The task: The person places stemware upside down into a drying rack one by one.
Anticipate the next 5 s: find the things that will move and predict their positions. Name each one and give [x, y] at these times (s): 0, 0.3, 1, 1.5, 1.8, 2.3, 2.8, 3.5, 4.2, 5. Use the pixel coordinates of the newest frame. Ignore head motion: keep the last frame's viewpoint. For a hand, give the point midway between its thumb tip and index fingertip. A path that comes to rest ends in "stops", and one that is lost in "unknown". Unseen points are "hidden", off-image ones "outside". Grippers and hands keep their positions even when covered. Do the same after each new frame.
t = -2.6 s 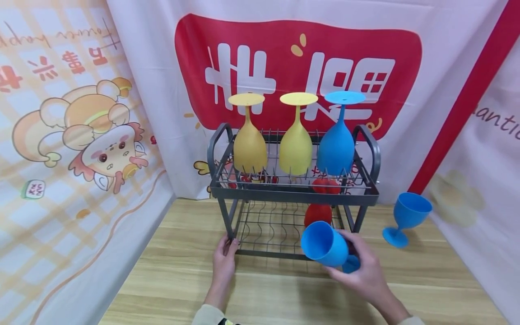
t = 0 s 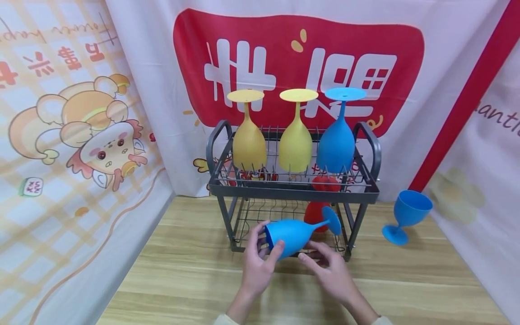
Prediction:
blue plastic goblet: [297, 234] [298, 234] [291, 236] [293, 239] [297, 241] [302, 245] [299, 238] [290, 220] [287, 214] [286, 208]
left hand: [272, 229] [273, 235] [285, 243] [287, 246] [278, 246] [222, 232] [228, 233] stops
right hand: [296, 245] [297, 245] [292, 239] [291, 241] [294, 244] [299, 248] [295, 237] [288, 221] stops

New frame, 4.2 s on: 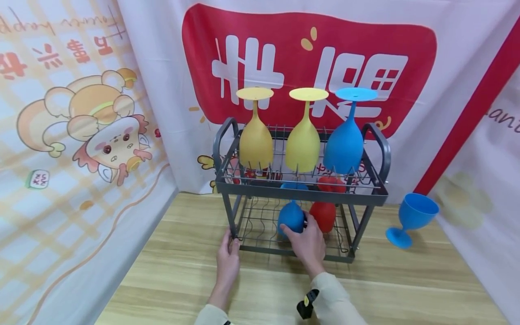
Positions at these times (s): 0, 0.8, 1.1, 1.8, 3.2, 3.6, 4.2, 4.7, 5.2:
right hand: [290, 217] [289, 219] [290, 220] [292, 231] [412, 231] [416, 225] [415, 217] [411, 213] [409, 214]

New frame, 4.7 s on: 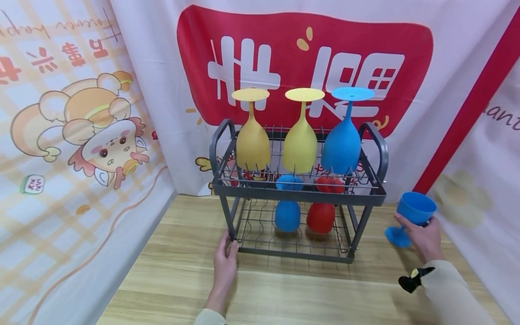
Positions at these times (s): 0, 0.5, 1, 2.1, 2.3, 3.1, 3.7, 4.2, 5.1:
blue plastic goblet: [413, 216] [407, 222] [406, 234] [383, 248] [374, 249] [317, 249] [302, 251] [298, 254] [291, 249]
left hand: [229, 234] [229, 234] [228, 234] [229, 234] [229, 234] [228, 234] [228, 235] [250, 233] [273, 239]
right hand: [410, 212] [408, 213] [404, 223] [375, 241] [366, 243] [309, 247] [292, 249] [288, 253] [289, 259]

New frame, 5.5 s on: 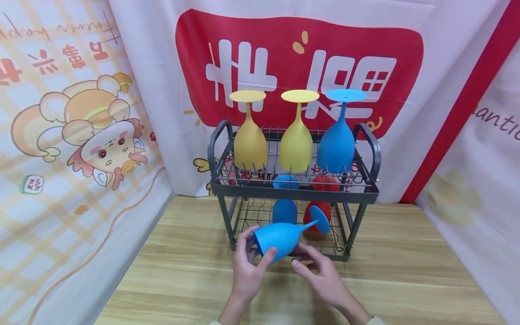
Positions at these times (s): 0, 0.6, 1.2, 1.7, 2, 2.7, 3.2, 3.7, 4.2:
blue plastic goblet: [287, 237] [283, 245] [285, 249] [286, 249] [276, 239] [254, 220] [255, 215] [253, 210] [252, 208]
left hand: [264, 236] [278, 252] [278, 255] [224, 230] [232, 232] stops
right hand: [288, 251] [282, 247] [281, 250] [281, 248] [273, 238] [252, 221] [252, 218] [253, 218] [254, 222]

